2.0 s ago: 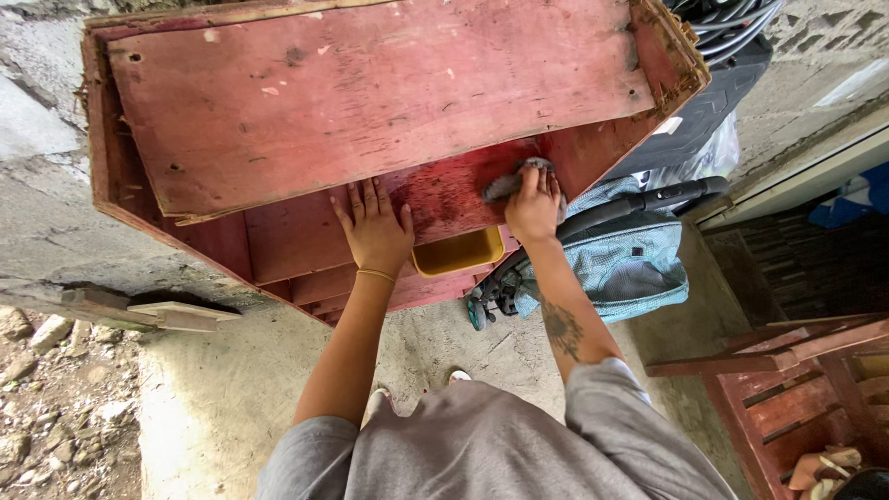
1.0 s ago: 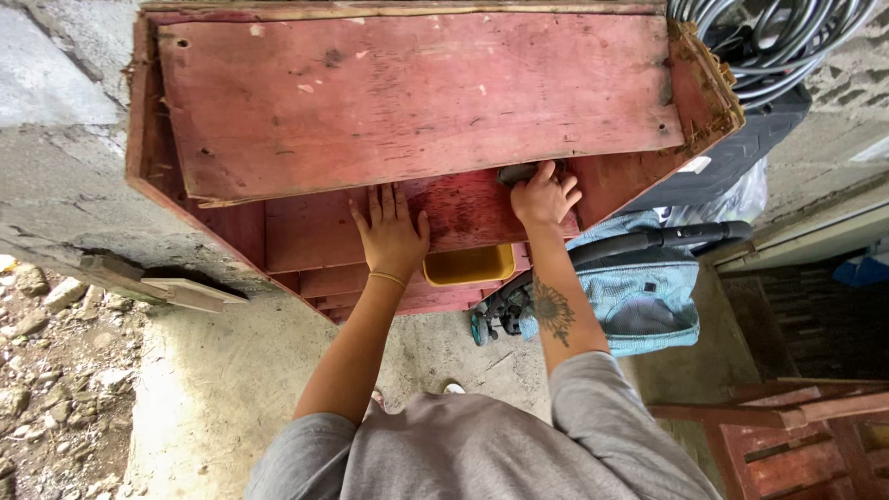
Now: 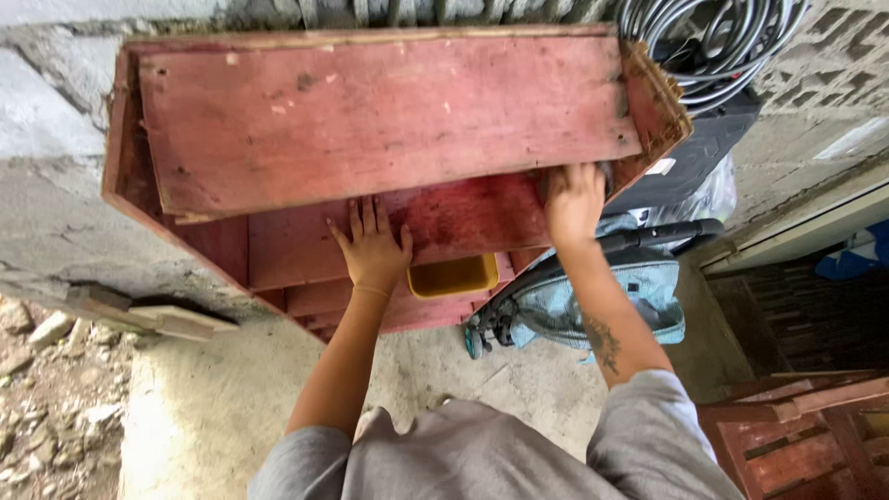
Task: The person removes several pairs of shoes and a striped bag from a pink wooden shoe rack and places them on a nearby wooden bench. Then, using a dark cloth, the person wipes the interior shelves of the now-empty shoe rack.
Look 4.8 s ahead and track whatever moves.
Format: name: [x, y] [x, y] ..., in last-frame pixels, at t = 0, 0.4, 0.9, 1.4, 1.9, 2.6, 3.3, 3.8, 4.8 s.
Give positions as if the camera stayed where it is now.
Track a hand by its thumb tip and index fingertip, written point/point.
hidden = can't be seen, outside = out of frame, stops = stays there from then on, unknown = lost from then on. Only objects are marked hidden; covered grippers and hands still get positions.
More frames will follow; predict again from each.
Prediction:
dark gray cloth: [578, 179] [536, 183] [545, 219] [508, 195] [488, 198] [433, 216] [317, 218] [305, 221] [359, 239]
left hand: [404, 225]/[376, 195] [403, 226]/[375, 196] [406, 227]/[376, 198] [403, 226]/[375, 197] [391, 224]/[366, 201] [433, 211]/[424, 184] [340, 225]/[319, 211] [326, 226]/[288, 208] [372, 262]/[367, 247]
right hand: [558, 179]/[556, 172] [521, 200]/[518, 170] [539, 244]/[539, 234] [509, 213]/[518, 180] [490, 206]/[496, 185] [472, 205]/[460, 182] [453, 206]/[465, 192] stops

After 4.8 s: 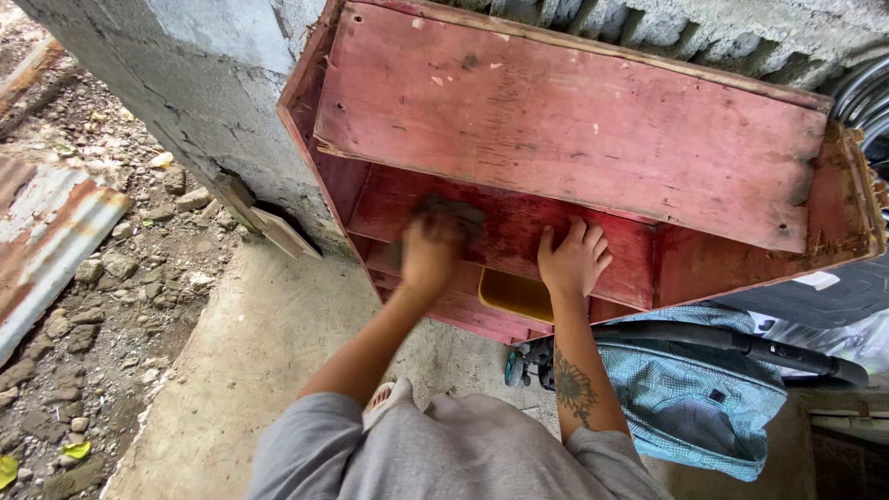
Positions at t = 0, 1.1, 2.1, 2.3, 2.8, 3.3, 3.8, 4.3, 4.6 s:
dark gray cloth: [450, 219] [389, 197] [538, 262] [494, 242] [529, 232] [489, 227] hidden hidden hidden
left hand: [453, 246]/[454, 231] [401, 210]/[386, 191] [436, 217]/[425, 192] [431, 223]/[416, 192] [429, 225]/[414, 194] [428, 226]/[412, 194] [431, 226]/[413, 192] [425, 227]/[408, 195] [428, 231]/[410, 198]
right hand: [548, 229]/[576, 217] [557, 231]/[568, 225] [563, 247]/[598, 232] [481, 229]/[506, 207] [539, 202]/[568, 203] [490, 198]/[480, 191] [477, 170]/[490, 160] [623, 166]/[665, 181] [464, 184]/[495, 158]

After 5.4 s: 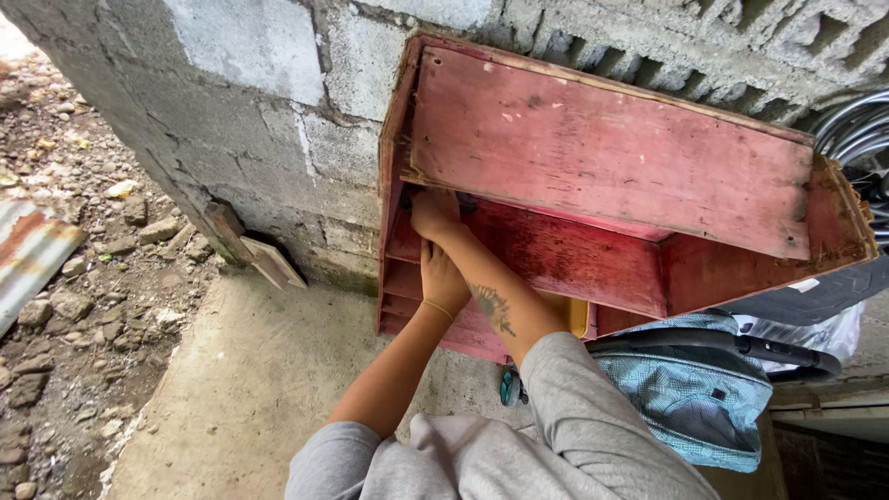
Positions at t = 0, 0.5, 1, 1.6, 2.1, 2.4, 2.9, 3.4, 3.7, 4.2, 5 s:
dark gray cloth: [447, 203] [419, 218] [402, 240] [410, 186] [410, 184] [407, 194] [404, 243] [626, 277] [536, 257] [628, 280] [572, 225]
left hand: [477, 260]/[463, 227] [472, 259]/[457, 239] [469, 278]/[467, 264] [387, 241]/[374, 217] [386, 239]/[378, 218] [387, 237]/[378, 219] [380, 256]/[369, 232] [455, 256]/[460, 241] stops
right hand: [418, 209]/[417, 202] [417, 254]/[397, 252] [414, 251]/[399, 228] [390, 210]/[394, 203] [416, 186]/[423, 163] [400, 207]/[407, 196] [424, 274]/[413, 264] [627, 304]/[622, 299] [532, 283]/[521, 282] [606, 297]/[605, 292] [550, 231]/[559, 226]

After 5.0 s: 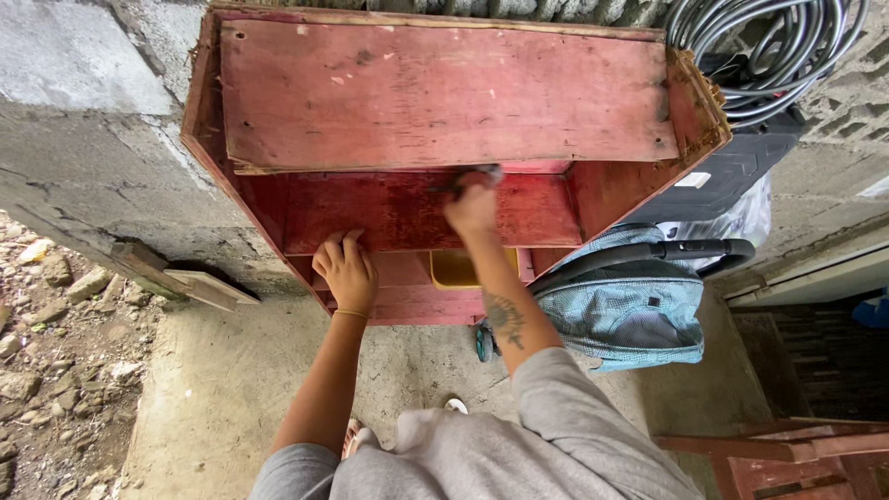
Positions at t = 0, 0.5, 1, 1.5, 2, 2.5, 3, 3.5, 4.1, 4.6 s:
dark gray cloth: [472, 179] [395, 227] [473, 285] [493, 262] [463, 270] [458, 272] [467, 276] [483, 312] [466, 266] [405, 189]
yellow plastic tub: [469, 267] [469, 267] [469, 267] [466, 267] [468, 269] [460, 269] [464, 274] [473, 298] [453, 246] [396, 198]
left hand: [360, 245]/[358, 229] [371, 239]/[348, 221] [461, 276]/[452, 275] [447, 267]/[422, 249] [439, 279]/[430, 259] [431, 291]/[427, 280] [431, 296]/[432, 283] [429, 325]/[435, 314] [391, 279]/[398, 264] [350, 218]/[349, 208]
right hand: [453, 191]/[460, 184] [409, 220]/[404, 208] [484, 279]/[476, 263] [504, 256]/[506, 243] [467, 283]/[463, 254] [454, 256]/[462, 259] [456, 257]/[451, 248] [478, 296]/[468, 297] [465, 239]/[456, 243] [420, 161]/[417, 134]

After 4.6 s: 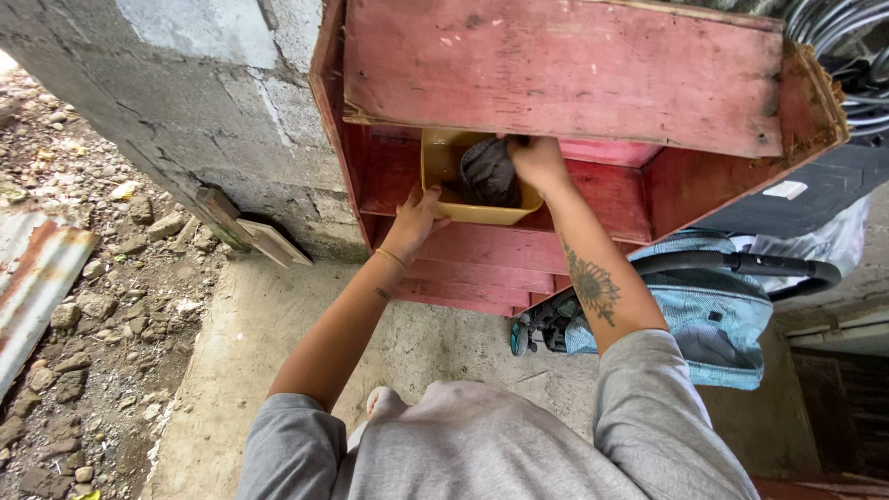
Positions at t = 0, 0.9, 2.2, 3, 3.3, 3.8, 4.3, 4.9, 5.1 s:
dark gray cloth: [488, 169] [491, 167] [492, 159] [490, 156] [485, 170] [482, 148] [486, 145] [472, 155] [490, 154]
left hand: [432, 188]/[428, 180] [489, 185]/[487, 153] [479, 136]/[474, 121] [492, 128]/[495, 122] [498, 128]/[504, 124] [469, 121]/[477, 122] [478, 124]/[472, 119] [458, 115]/[454, 113] [487, 120]/[488, 115]
right hand: [508, 143]/[510, 116] [495, 154]/[502, 134] [503, 166]/[512, 126] [498, 141]/[479, 135] [485, 157]/[470, 153] [477, 157]/[472, 143] [488, 138]/[491, 121] [484, 154]/[482, 141] [505, 143]/[483, 137]

